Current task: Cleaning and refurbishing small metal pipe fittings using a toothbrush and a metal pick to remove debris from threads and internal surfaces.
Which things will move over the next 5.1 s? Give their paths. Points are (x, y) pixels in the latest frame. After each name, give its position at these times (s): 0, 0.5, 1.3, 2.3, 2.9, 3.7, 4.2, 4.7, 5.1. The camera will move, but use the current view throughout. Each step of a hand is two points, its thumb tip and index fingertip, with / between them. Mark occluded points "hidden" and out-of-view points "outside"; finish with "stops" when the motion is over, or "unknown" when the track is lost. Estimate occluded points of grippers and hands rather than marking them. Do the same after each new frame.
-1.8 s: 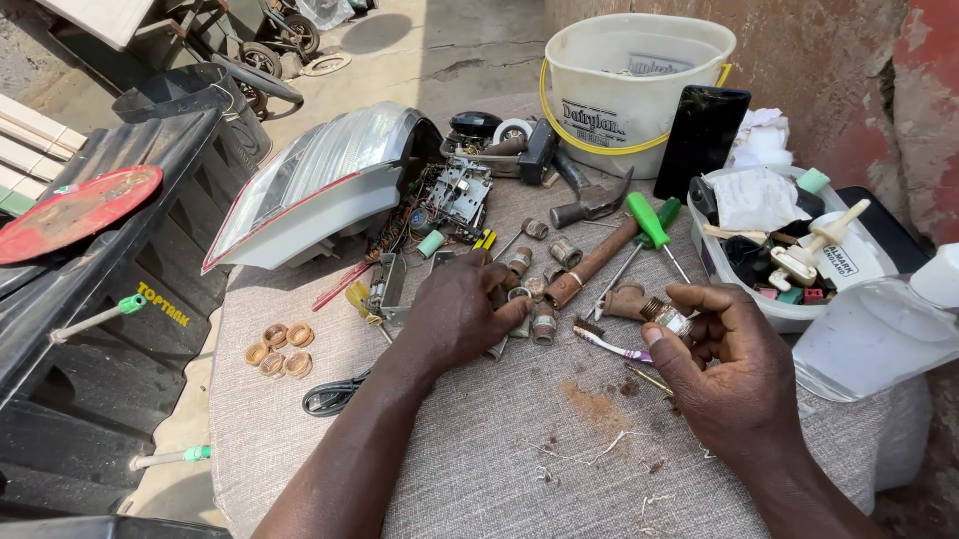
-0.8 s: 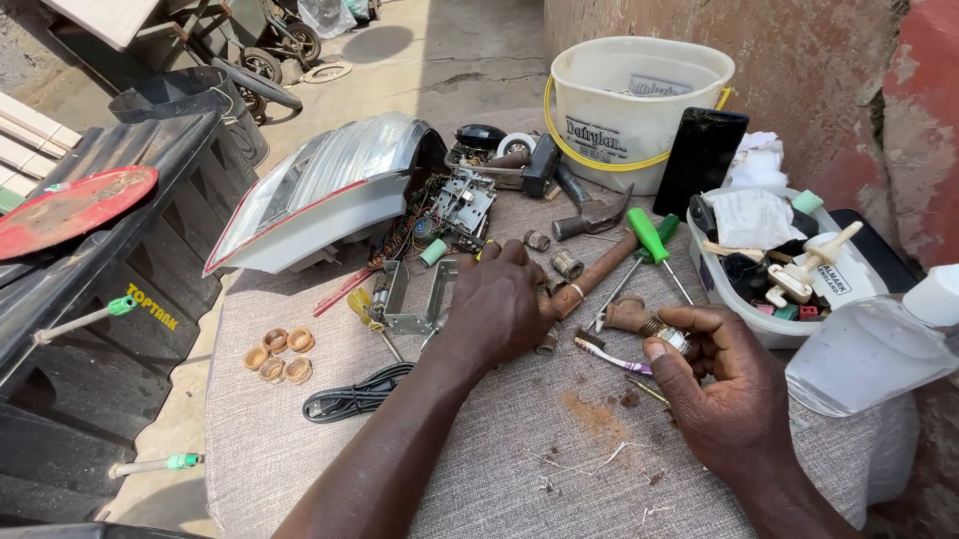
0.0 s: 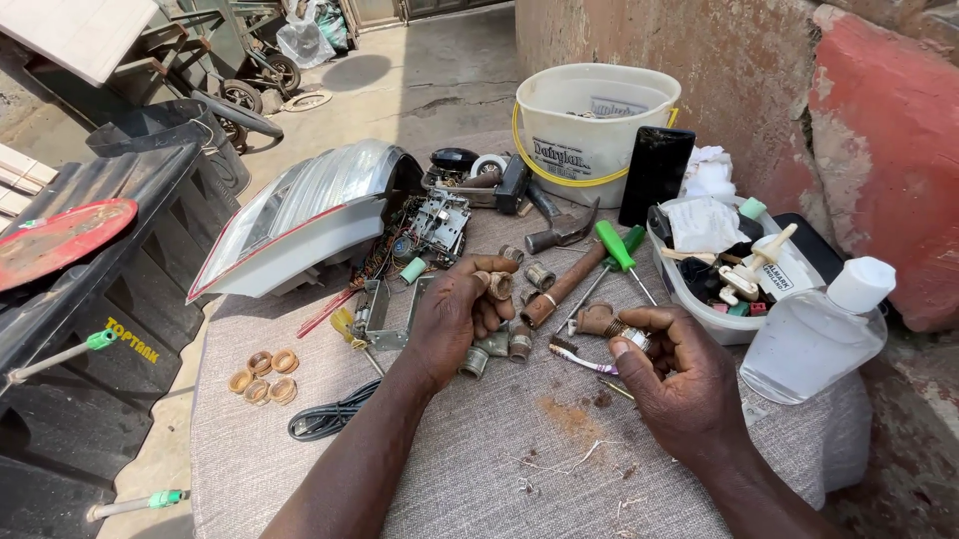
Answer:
rusty threaded pipe fitting: (496, 284) (519, 306) (534, 322) (548, 374) (546, 369) (543, 377) (550, 375) stops
thin brass-colored metal pick: (617, 388) (617, 388) (617, 388) (617, 388) (620, 380) (593, 355) (579, 366) hidden hidden
left hand: (479, 281)/(515, 271) (510, 306)/(532, 288) (542, 343)/(554, 293) (533, 386)/(567, 369) (533, 380)/(565, 361) (526, 381)/(571, 367) (537, 372)/(565, 373) (549, 383)/(545, 378) (558, 386)/(546, 380)
right hand: (619, 346)/(622, 319) (624, 346)/(620, 312) (616, 352)/(607, 317) (632, 346)/(635, 325) (636, 394)/(643, 388) (591, 367)/(572, 354) (585, 375)/(572, 363) (579, 361)/(565, 361) (576, 359)/(576, 363)

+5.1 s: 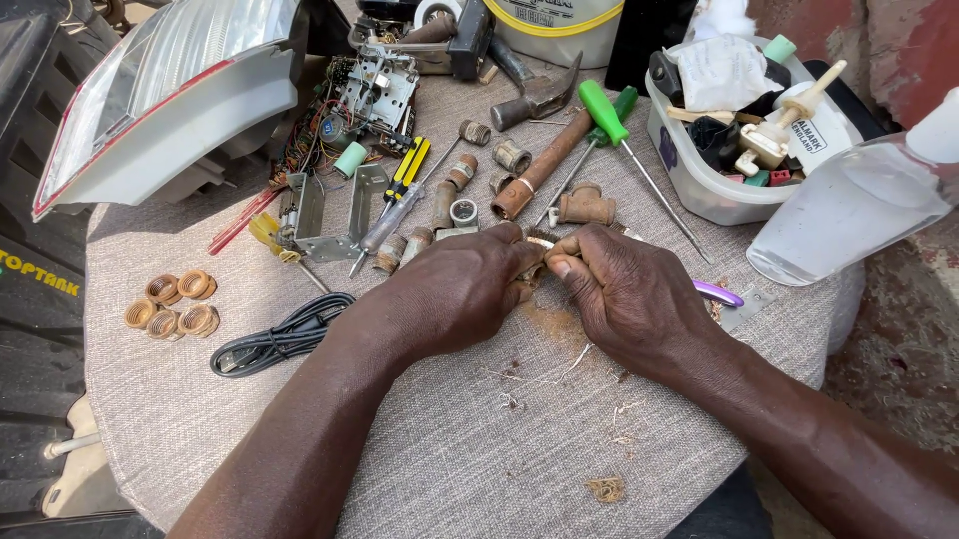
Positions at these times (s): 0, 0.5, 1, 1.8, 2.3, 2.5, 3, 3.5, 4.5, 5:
rusty threaded pipe fitting: (529, 275) (528, 278) (528, 276) (528, 274) (525, 277) (523, 283) (522, 283) (519, 288) stops
left hand: (536, 288)/(520, 282) (537, 290)/(521, 284) (530, 282)/(520, 283) (530, 285)/(520, 288) (531, 287)/(538, 274) (529, 288)/(543, 273) (540, 293)/(543, 274) (530, 302)/(530, 287) (517, 309)/(502, 292) (529, 300)/(518, 298)
right hand: (559, 254)/(558, 259) (552, 261)/(554, 263) (553, 265)/(563, 273) (555, 264)/(562, 273) (552, 269)/(563, 278) (549, 267)/(559, 282) (560, 266)/(566, 276) (554, 270)/(558, 279) (547, 270)/(546, 283) (544, 281)/(544, 286)

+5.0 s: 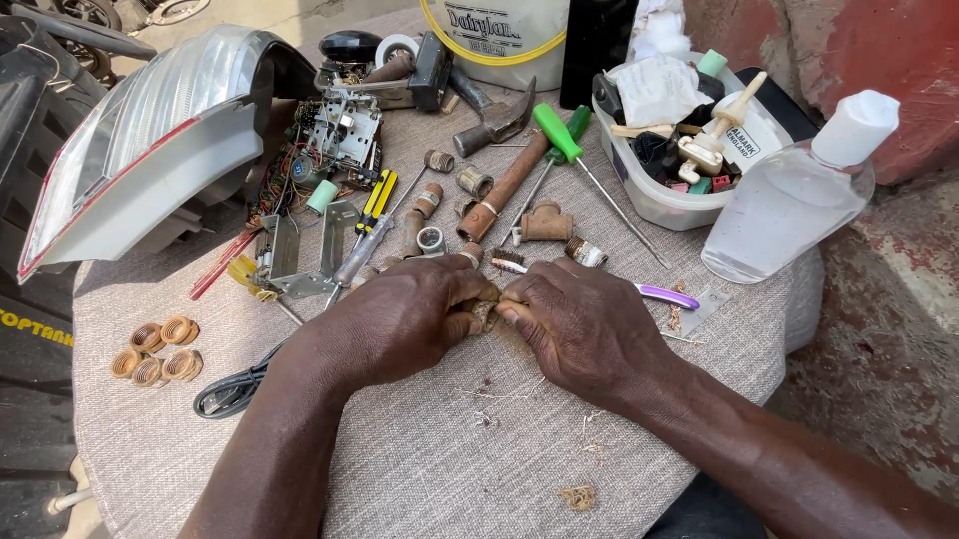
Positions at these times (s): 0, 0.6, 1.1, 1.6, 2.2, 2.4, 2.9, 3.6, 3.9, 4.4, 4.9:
purple and white toothbrush: (647, 290) (647, 290) (647, 290) (598, 280) (611, 277) stops
left hand: (492, 321)/(483, 319) (477, 341)/(468, 322) (479, 340)/(468, 326) (480, 339)/(466, 325) (480, 342)/(467, 324) (480, 343)/(469, 326) (477, 341)/(463, 326) (475, 351)/(465, 325) (476, 351)/(465, 322) (478, 353)/(462, 326) (483, 355)/(468, 327)
right hand: (503, 301)/(506, 305) (505, 299)/(511, 309) (505, 303)/(511, 312) (500, 305)/(516, 314) (515, 293)/(527, 312) (505, 304)/(520, 320) (504, 301)/(516, 322) (498, 305)/(515, 324) (501, 296)/(515, 316) (497, 298)/(518, 324) (501, 300)/(517, 328)

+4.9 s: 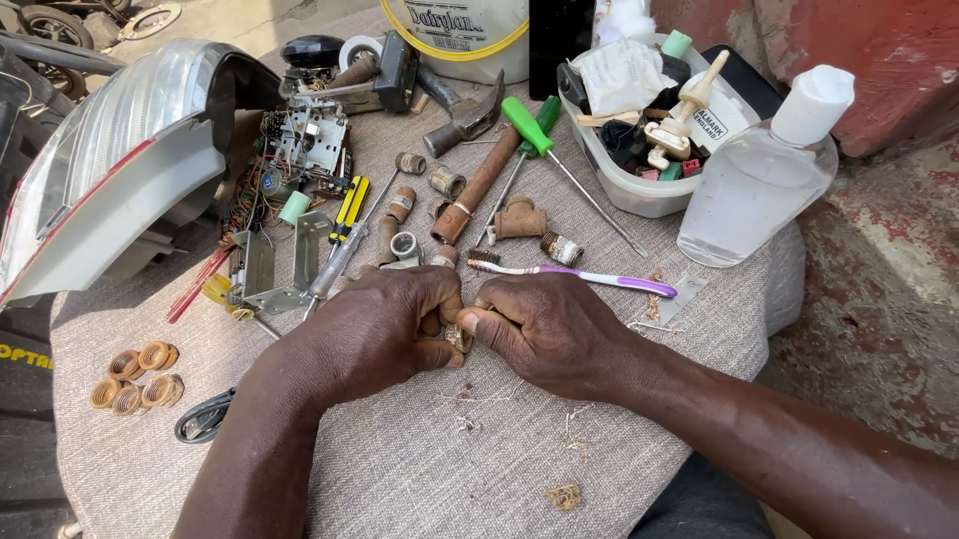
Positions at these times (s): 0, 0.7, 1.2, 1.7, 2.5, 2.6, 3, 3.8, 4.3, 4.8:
left hand: (459, 359)/(441, 332) (457, 339)/(455, 332) (457, 332)/(447, 325) (455, 339)/(443, 330) (454, 344)/(444, 333) (452, 344)/(443, 331) (451, 344)/(442, 331) (452, 352)/(437, 336) (452, 343)/(446, 333) (442, 346)/(443, 328)
right hand: (470, 303)/(490, 330) (478, 292)/(496, 312) (479, 302)/(487, 308) (473, 297)/(491, 315) (472, 300)/(490, 316) (473, 304)/(491, 322) (469, 306)/(485, 324) (465, 310)/(485, 331) (464, 321)/(475, 330) (477, 304)/(490, 320)

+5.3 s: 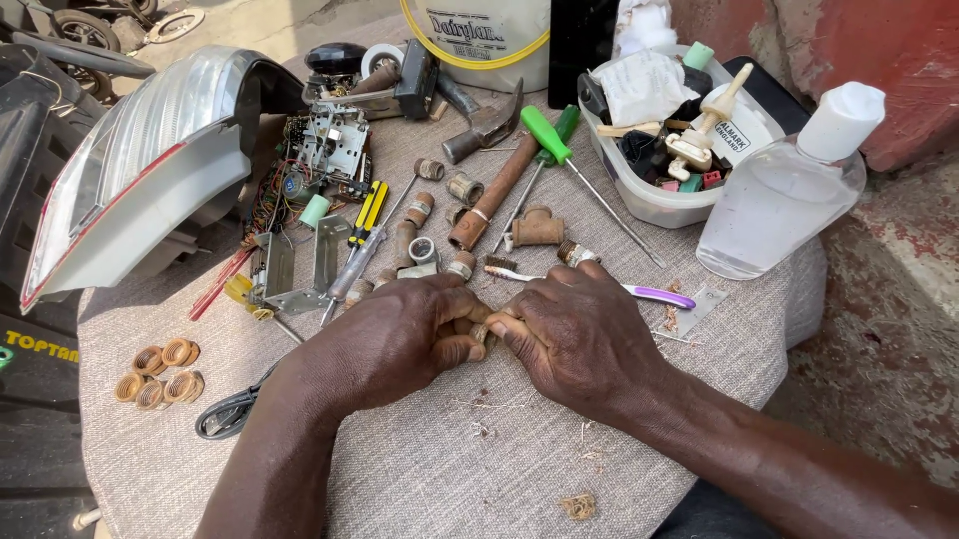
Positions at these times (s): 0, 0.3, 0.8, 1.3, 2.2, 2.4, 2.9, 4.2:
rusty threaded pipe fitting: (478, 335) (479, 343) (475, 345) (474, 350) (475, 354) (477, 355) (478, 358) (475, 344)
left hand: (489, 344)/(480, 341) (477, 356)/(464, 344) (476, 367)/(463, 347) (478, 372)/(466, 345) (477, 378)/(466, 352) (478, 377)/(466, 350) (476, 382)/(463, 353) (475, 352)/(478, 346)
right hand: (500, 317)/(518, 328) (498, 313)/(511, 338) (493, 322)/(511, 344) (491, 317)/(509, 341) (501, 319)/(520, 338) (497, 325)/(519, 345) (494, 329)/(516, 348) (488, 337)/(501, 338)

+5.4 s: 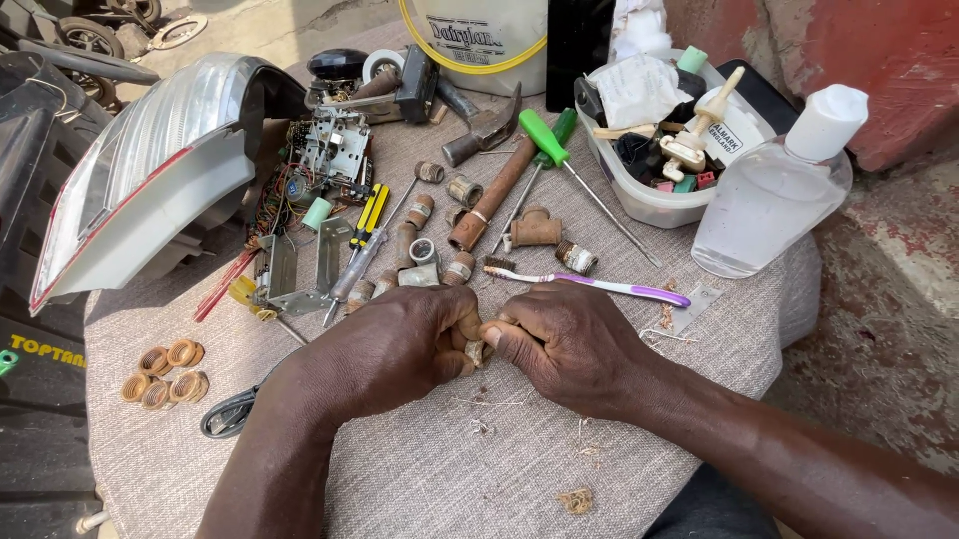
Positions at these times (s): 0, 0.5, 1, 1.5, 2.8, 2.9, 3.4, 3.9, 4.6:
left hand: (462, 361)/(454, 355) (463, 364)/(452, 355) (463, 366)/(452, 356) (467, 369)/(452, 359) (478, 370)/(460, 362) (475, 366)/(457, 363) (474, 361)/(462, 356) (475, 370)/(464, 357) (480, 380)/(468, 343)
right hand: (488, 323)/(511, 345) (489, 326)/(511, 342) (493, 324)/(515, 343) (490, 327)/(510, 349) (488, 329)/(511, 350) (487, 331)/(512, 347) (487, 333)/(503, 351) (497, 319)/(513, 350) (550, 274)/(545, 285)

